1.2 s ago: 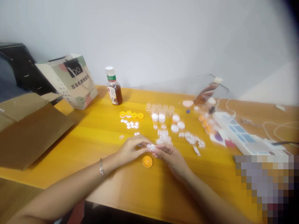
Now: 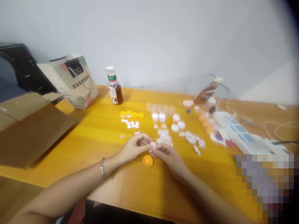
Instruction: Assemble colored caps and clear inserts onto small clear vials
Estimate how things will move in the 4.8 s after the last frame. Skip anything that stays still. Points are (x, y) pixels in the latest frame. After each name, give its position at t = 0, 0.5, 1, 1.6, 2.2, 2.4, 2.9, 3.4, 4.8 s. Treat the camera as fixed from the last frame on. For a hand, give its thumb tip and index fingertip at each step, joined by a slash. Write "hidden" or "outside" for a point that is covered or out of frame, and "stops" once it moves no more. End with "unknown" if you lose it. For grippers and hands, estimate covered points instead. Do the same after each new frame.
orange round cap: (148, 161) (148, 161) (151, 152) stops
small clear vial: (149, 106) (149, 106) (149, 106) (149, 106) (149, 106) (149, 106) (149, 106) (150, 107) (152, 144)
left hand: (153, 146)/(152, 143) (150, 144)/(150, 140) (150, 149)/(149, 149) (150, 149)/(150, 149) (151, 151)/(151, 153) (150, 151)/(151, 153) (146, 130)/(147, 126) (149, 108)/(151, 101) (152, 146)/(153, 141)
right hand: (153, 149)/(154, 151) (150, 162)/(151, 150) (150, 155)/(149, 150) (150, 154)/(148, 147) (150, 155)/(148, 149) (150, 156)/(149, 149) (151, 154)/(150, 147) (152, 154)/(149, 147) (152, 155)/(151, 155)

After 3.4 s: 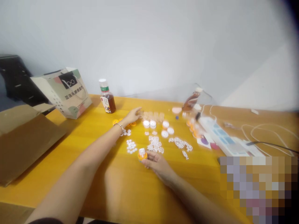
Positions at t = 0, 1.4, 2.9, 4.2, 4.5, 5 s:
small clear vial: (142, 115) (141, 151) (138, 154) stops
left hand: (141, 116)/(142, 109) (142, 153)/(143, 148) (138, 152)/(143, 147) (138, 154)/(144, 145) (138, 154)/(143, 147) (140, 154)/(142, 149)
right hand: (142, 161)/(140, 154) (141, 161)/(140, 162) stops

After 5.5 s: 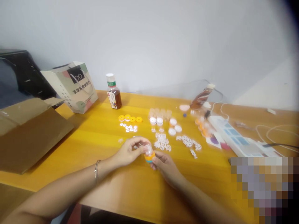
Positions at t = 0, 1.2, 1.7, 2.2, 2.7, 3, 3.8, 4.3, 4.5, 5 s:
orange round cap: (150, 157) (149, 152) (174, 134) (181, 126) (188, 120) (191, 117) (191, 117) hidden hidden hidden
small clear vial: (149, 149) (149, 147) (172, 130) (181, 122) (188, 116) (192, 112) (192, 112) hidden hidden hidden
small white disc: (121, 124) (121, 124) (121, 124) (121, 124) (121, 124) (121, 124) (122, 125) (139, 145) (148, 156) (148, 156)
left hand: (148, 148)/(149, 145) (152, 157)/(151, 150) (156, 193)/(165, 169) (156, 199)/(167, 174) (155, 198)/(167, 175) (154, 195)/(164, 176) (121, 122)/(123, 120) (148, 154)/(147, 154) (151, 159)/(150, 156) (123, 119)/(121, 115)
right hand: (152, 157)/(149, 161) (151, 156)/(147, 154) (177, 133)/(180, 135) unknown

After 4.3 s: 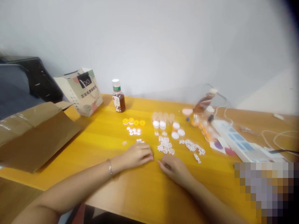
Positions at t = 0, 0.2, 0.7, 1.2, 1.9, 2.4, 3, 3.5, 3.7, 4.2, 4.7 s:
small white disc: (143, 149) (152, 159) (151, 160) hidden hidden hidden hidden hidden hidden hidden hidden
orange round cap: (126, 121) (126, 121) (125, 121) (152, 156) (152, 160) stops
tiny clear pin: hidden hidden hidden hidden hidden (125, 143) (126, 143) (134, 148) (138, 150) (149, 157) (153, 157)
left hand: (152, 157)/(151, 157) (155, 163)/(154, 160) (127, 123)/(125, 119) (150, 161)/(153, 152) (122, 138)/(123, 138) (123, 143)/(124, 144) (124, 143)/(124, 144) (124, 143)/(125, 145) (124, 144)/(126, 145) (147, 157)/(146, 156) (152, 158)/(153, 156)
right hand: (160, 161)/(168, 169) (160, 161)/(168, 168) (161, 161)/(169, 169) (160, 161)/(169, 169) (158, 163)/(162, 166) (152, 162)/(153, 159) (153, 163)/(152, 159) (153, 163)/(152, 159) (153, 164)/(152, 158) (154, 160)/(153, 160) (155, 157)/(155, 160)

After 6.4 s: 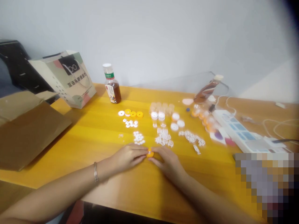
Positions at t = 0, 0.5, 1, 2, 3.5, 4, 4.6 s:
left hand: (146, 157)/(152, 155) (145, 159)/(152, 154) (145, 161)/(152, 155) (144, 161)/(150, 156) (148, 152)/(152, 149) (132, 132)/(136, 129) (134, 134)/(134, 134)
right hand: (151, 158)/(150, 152) (151, 158)/(148, 155) (151, 158)/(148, 154) (152, 158)/(149, 157) (151, 155)/(150, 147) (150, 154)/(148, 145) (150, 155)/(149, 144)

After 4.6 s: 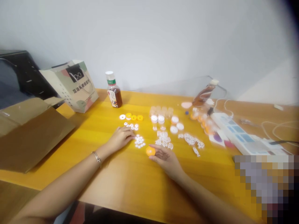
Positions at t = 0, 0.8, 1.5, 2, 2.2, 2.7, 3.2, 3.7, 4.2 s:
small white plastic piece: (135, 138) (150, 151) (150, 152) hidden hidden hidden (153, 147) stops
left hand: (135, 137)/(135, 137) (146, 154)/(150, 152) (145, 156)/(148, 154) (145, 155)/(150, 153) (144, 154)/(150, 152) (144, 155)/(152, 152) (141, 149)/(148, 143) (137, 144)/(139, 142) (140, 144)/(142, 143)
right hand: (150, 157)/(149, 146) (150, 159)/(151, 149) (151, 159)/(151, 149) (152, 158)/(152, 149) (152, 158)/(153, 150) (153, 158)/(155, 154) (153, 155)/(154, 149) (152, 155)/(152, 146) (153, 154)/(154, 145)

